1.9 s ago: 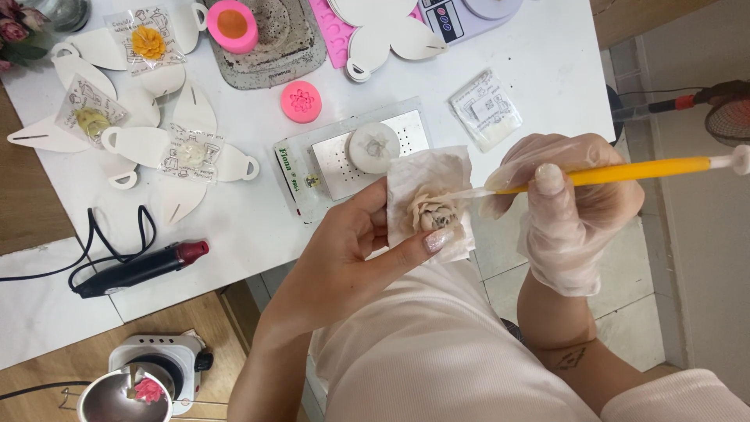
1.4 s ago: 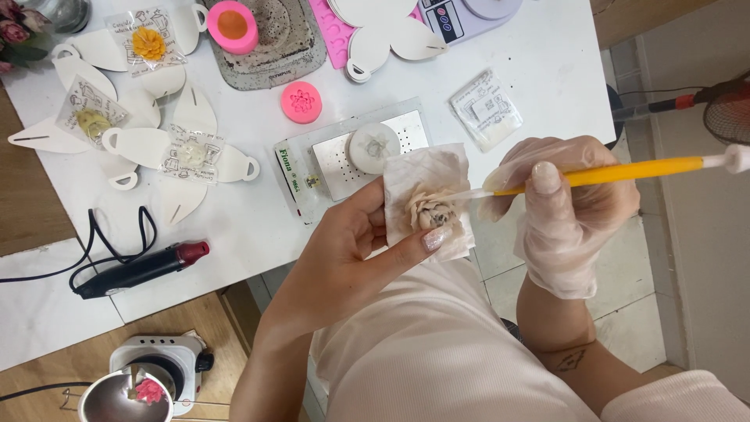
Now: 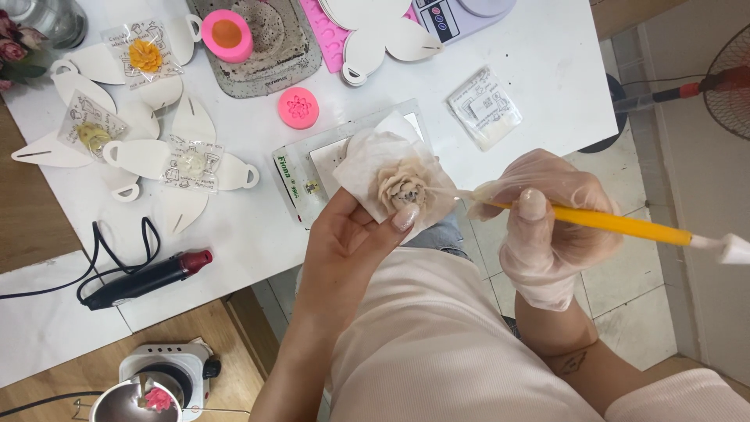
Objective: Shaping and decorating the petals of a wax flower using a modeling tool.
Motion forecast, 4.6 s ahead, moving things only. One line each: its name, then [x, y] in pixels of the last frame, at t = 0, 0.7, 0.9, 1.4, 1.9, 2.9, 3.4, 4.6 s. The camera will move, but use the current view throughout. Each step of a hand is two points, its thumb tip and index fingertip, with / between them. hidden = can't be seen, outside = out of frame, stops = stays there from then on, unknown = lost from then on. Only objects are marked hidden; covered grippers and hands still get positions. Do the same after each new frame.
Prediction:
yellow modeling tool with white tips: [598, 220] [578, 278] [575, 274] [581, 255] [581, 264] [600, 218] [593, 275] [570, 277]
left hand: [403, 216]/[395, 170] [416, 223]/[404, 170] [419, 225]/[407, 173] [420, 222]/[410, 172] [416, 228]/[401, 169] [430, 227]/[412, 167] [422, 231]/[403, 167] [405, 209]/[388, 164]
right hand: [535, 185]/[525, 190] [503, 245]/[506, 228] [504, 253]/[508, 228] [527, 244]/[525, 214] [511, 251]/[516, 219] [553, 194]/[548, 187] [539, 264]/[529, 234] [491, 237]/[473, 225]

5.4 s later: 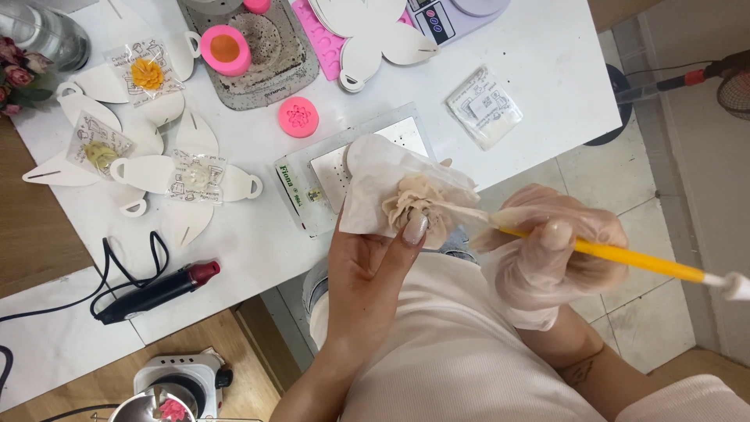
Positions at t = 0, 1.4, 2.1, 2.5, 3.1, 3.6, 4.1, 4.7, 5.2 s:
yellow modeling tool with white tips: [592, 249] [565, 200] [554, 222] [549, 223] [545, 208] [581, 187] [580, 200] [554, 197] [550, 193]
beige wax flower: [416, 203] [398, 183] [393, 178] [391, 174] [389, 176] [414, 199] [414, 227] [413, 262] [413, 263]
white tissue: [404, 193] [391, 181] [387, 177] [383, 174] [383, 177] [403, 195] [412, 222] [409, 261] [409, 262]
left hand: [419, 222]/[404, 170] [363, 199]/[383, 169] [350, 198]/[380, 165] [362, 199]/[371, 170] [378, 198]/[380, 171] [380, 194]/[399, 172] [396, 197]/[411, 215] [406, 220]/[423, 229] [408, 224]/[425, 235]
right hand: [567, 227]/[547, 217] [511, 173]/[497, 179] [497, 192]/[497, 190] [492, 194]/[489, 195] [495, 179]/[488, 181] [534, 172]/[512, 179] [532, 194]/[518, 206] [497, 207]/[486, 223] [498, 202]/[484, 214]

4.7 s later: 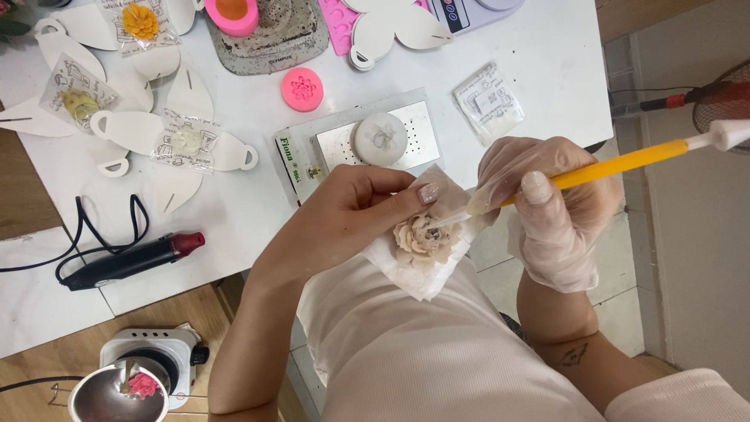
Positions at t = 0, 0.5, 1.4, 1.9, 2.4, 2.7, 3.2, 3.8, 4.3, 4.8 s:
yellow modeling tool with white tips: [588, 173] [583, 170] [582, 177] [587, 175] [579, 146] [548, 167] [521, 207] [530, 206] [528, 186] [530, 175]
beige wax flower: [427, 238] [426, 240] [427, 236] [426, 225] [388, 146] [395, 141] [380, 131] [384, 137] [388, 136] [393, 136]
white tissue: [422, 237] [423, 239] [423, 235] [424, 222] [380, 141] [385, 135] [376, 135] [374, 137] [379, 138] [385, 139]
left hand: [425, 194]/[436, 206] [427, 198]/[439, 212] [427, 195]/[440, 205] [426, 186]/[440, 197] [351, 146]/[368, 127] [354, 146]/[374, 123] [360, 147]/[382, 120] [347, 148]/[360, 101] [367, 149]/[362, 106] [356, 148]/[371, 102]
right hand: [531, 180]/[510, 199] [531, 175]/[507, 191] [530, 178]/[511, 189] [532, 175]/[507, 192] [536, 127]/[509, 145] [499, 140]/[483, 146] [460, 172]/[461, 175] [484, 172]/[469, 172] [484, 164]/[469, 167] [480, 161]/[463, 164]

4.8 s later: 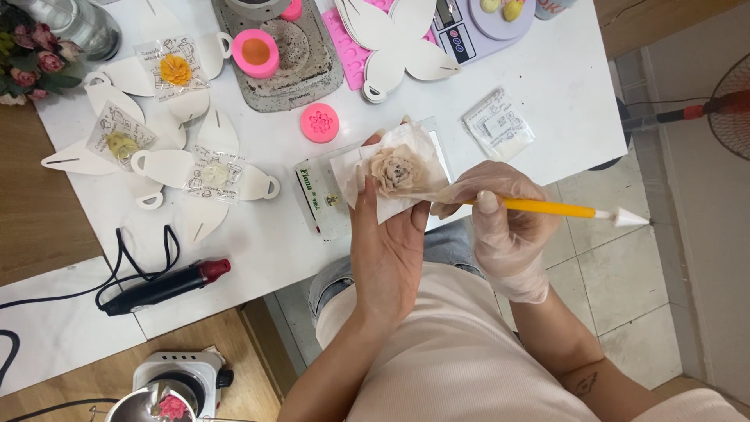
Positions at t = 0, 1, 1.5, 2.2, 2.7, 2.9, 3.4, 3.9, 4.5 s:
yellow modeling tool with white tips: [527, 205] [545, 201] [537, 196] [531, 198] [528, 218] [538, 213] [538, 215] [532, 222] [477, 165]
left hand: [364, 183]/[377, 139] [365, 185]/[382, 143] [390, 188]/[390, 155] [386, 182]/[391, 149] [383, 182]/[391, 156] [369, 184]/[390, 152] [376, 186]/[388, 156] [371, 183]/[389, 153] [371, 189]/[383, 155]
right hand: [479, 194]/[464, 195] [504, 189]/[483, 193] [499, 183]/[480, 186] [491, 185]/[472, 190] [478, 207]/[469, 202] [486, 200]/[473, 196] [487, 196]/[473, 195] [480, 210]/[471, 203] [436, 167]/[449, 135]

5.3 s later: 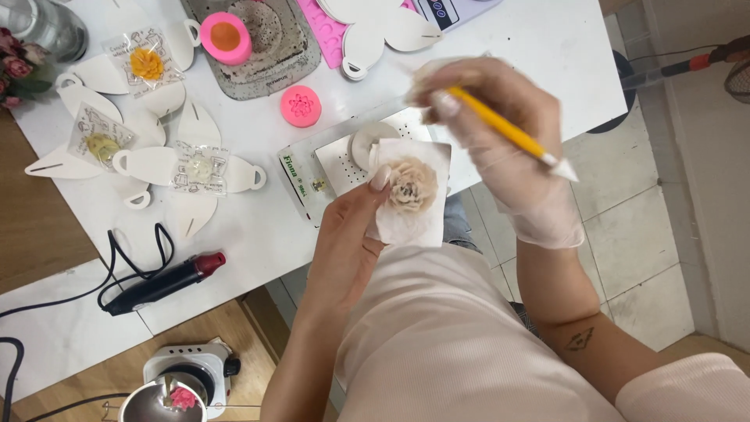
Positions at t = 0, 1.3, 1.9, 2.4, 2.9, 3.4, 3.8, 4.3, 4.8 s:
yellow modeling tool with white tips: [487, 116] [520, 189] [527, 182] [534, 183] stops
beige wax flower: [409, 186] [385, 158] [389, 158] [390, 158] [393, 164] [395, 160] stops
white tissue: [410, 193] [384, 168] [389, 168] [387, 166] [391, 170] [394, 169] [391, 166] [393, 167] [387, 165]
left hand: [371, 189]/[396, 180] [369, 173]/[390, 161] [367, 172]/[392, 166] [373, 173]/[393, 165] [377, 177]/[396, 166] [375, 177]/[397, 162] [370, 175]/[393, 163] [380, 175]/[401, 167] [356, 175]/[390, 162]
right hand: [438, 93]/[428, 88] [461, 180]/[456, 184] [473, 169]/[462, 175] [478, 164]/[467, 179] [483, 179]/[476, 188] [484, 179]/[474, 188] [480, 181]/[470, 185] [469, 179]/[466, 183] [467, 171]/[461, 179]

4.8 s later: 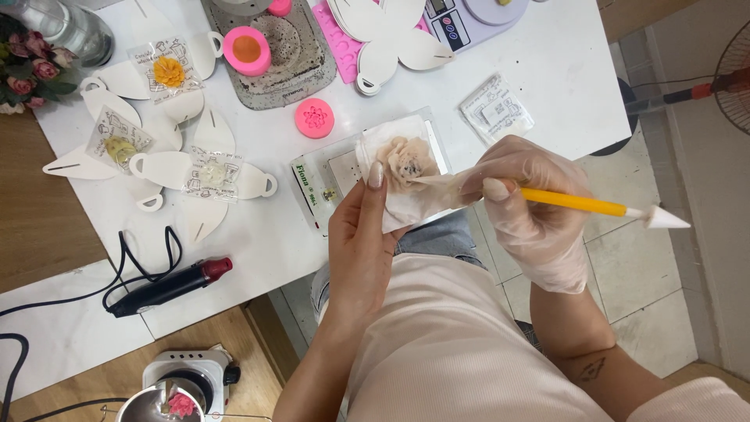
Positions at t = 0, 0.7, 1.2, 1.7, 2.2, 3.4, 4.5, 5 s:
yellow modeling tool with white tips: [547, 198] [542, 215] [533, 214] [533, 207] [533, 206] [544, 207] [539, 212] [550, 216]
left hand: [371, 177]/[405, 166] [369, 176]/[398, 163] [357, 169]/[392, 160] [389, 173]/[405, 161] [393, 174]/[406, 166] stops
right hand: [484, 179]/[477, 187] [482, 187]/[475, 196] [476, 188]/[468, 199] [478, 184]/[469, 193] [471, 185]/[465, 197] [478, 193]/[472, 199] stops

